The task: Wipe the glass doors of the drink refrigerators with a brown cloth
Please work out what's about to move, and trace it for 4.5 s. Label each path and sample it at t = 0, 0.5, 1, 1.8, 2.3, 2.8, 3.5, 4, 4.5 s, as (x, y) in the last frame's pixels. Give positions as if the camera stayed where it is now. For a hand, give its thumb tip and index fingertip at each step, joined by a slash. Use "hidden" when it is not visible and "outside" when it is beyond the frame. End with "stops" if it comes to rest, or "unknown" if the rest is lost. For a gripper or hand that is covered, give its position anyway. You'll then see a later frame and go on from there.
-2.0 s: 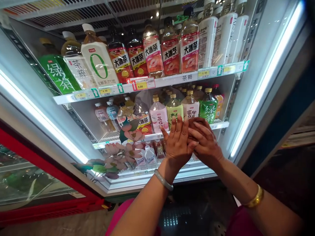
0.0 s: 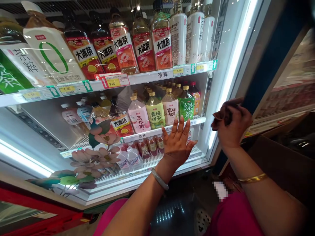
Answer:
brown cloth: (225, 114) (209, 118) (185, 121) (143, 129) (119, 142) (128, 164) (155, 146) (164, 146) (172, 145)
left hand: (194, 139)/(188, 121) (191, 143)/(186, 126) (172, 147)/(164, 129) (127, 163)/(118, 140) (114, 168)/(103, 146) (126, 174)/(116, 154) (152, 171)/(146, 151) (161, 163)/(154, 144) (168, 162)/(161, 143)
right hand: (217, 118)/(223, 109) (203, 127)/(204, 118) (183, 132)/(182, 125) (137, 147)/(133, 143) (119, 156)/(112, 155) (125, 174)/(118, 178) (155, 158)/(148, 160) (163, 156)/(157, 158) (169, 158)/(165, 157)

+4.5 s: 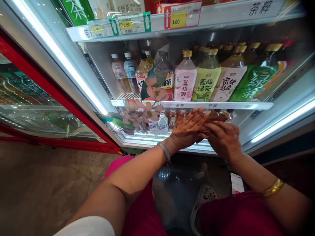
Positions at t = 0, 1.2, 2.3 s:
brown cloth: (215, 121) (256, 115) hidden
left hand: (207, 134)/(207, 113) (231, 137)/(235, 116) (282, 139)/(296, 119)
right hand: (207, 132)/(203, 130) (251, 122)/(249, 117) unknown

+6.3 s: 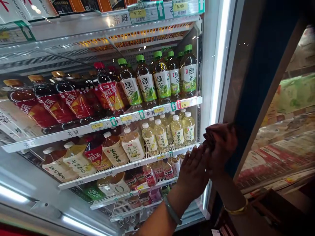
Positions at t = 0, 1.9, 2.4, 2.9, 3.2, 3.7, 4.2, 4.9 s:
brown cloth: hidden (202, 127) (182, 125) (164, 133) (163, 158) (145, 161) (116, 165) (81, 173)
left hand: (210, 173)/(207, 154) (172, 160)/(171, 145) (143, 161)/(138, 148) (129, 166)/(121, 153) (124, 170)/(116, 159) (105, 180)/(101, 167) (78, 189)/(67, 179) (75, 193)/(72, 179)

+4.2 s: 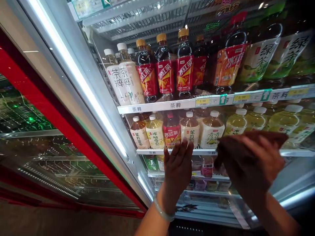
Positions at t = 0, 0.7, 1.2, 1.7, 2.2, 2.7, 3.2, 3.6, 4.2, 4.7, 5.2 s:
brown cloth: (246, 144) (200, 142) (200, 144) (160, 146) (141, 144) (133, 148) (112, 153) (101, 137) (78, 116) (73, 93) (76, 39)
left hand: (184, 156)/(191, 144) (177, 159)/(180, 146) (169, 156)/(168, 142) (142, 158)/(142, 145) (124, 158)/(124, 146) (116, 157)/(114, 145) (102, 159)/(88, 143) (90, 156)/(72, 139) (71, 134)/(44, 112) (52, 112)/(20, 81) (52, 71)/(42, 35)
right hand: (220, 156)/(223, 151) (188, 156)/(183, 151) (188, 161)/(183, 158) (156, 159)/(147, 156) (137, 157)/(128, 154) (131, 156)/(121, 152) (105, 161)/(98, 160) (94, 152)/(87, 150) (66, 137)/(66, 137) (68, 120)/(65, 116) (89, 88)/(74, 81)

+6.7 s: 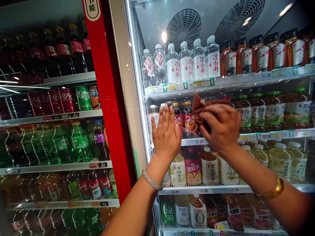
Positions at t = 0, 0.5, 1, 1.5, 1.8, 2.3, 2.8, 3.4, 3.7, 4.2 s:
brown cloth: (207, 110) (221, 113) (229, 120) (224, 113) (244, 111) (229, 115) (233, 114) (252, 85) (277, 90) (312, 85)
left hand: (177, 126)/(174, 106) (198, 120)/(198, 99) (205, 121)/(206, 101) (204, 121)/(206, 101) (203, 121)/(207, 101) (204, 122)/(208, 101) (205, 121)/(209, 101) (218, 113)/(223, 92) (258, 100)/(262, 76) (290, 105)/(295, 84)
right hand: (195, 120)/(195, 114) (212, 120)/(213, 114) (221, 124)/(223, 119) (220, 125)/(219, 121) (231, 117)/(232, 111) (218, 124)/(216, 116) (226, 121)/(226, 113) (249, 102)/(247, 94) (265, 108)/(263, 101) (298, 103)/(299, 95)

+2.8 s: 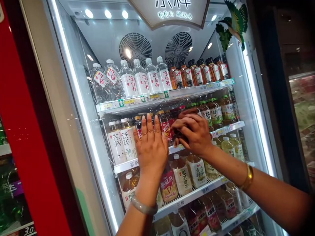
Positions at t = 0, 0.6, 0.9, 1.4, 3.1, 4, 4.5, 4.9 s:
brown cloth: (183, 123) (191, 98) (207, 100) (226, 95) (267, 83) (257, 56) (245, 58) (243, 55)
left hand: (162, 134)/(158, 115) (171, 124)/(169, 105) (198, 109)/(195, 91) (219, 110)/(216, 95) (249, 91)/(249, 78) (240, 69)/(239, 55) (228, 64)/(225, 50) (215, 64)/(213, 49)
right hand: (180, 130)/(177, 123) (192, 111)/(189, 105) (204, 115)/(201, 110) (223, 108)/(221, 102) (259, 91)/(257, 83) (252, 61)/(250, 54) (237, 67)/(235, 59) (235, 63)/(234, 56)

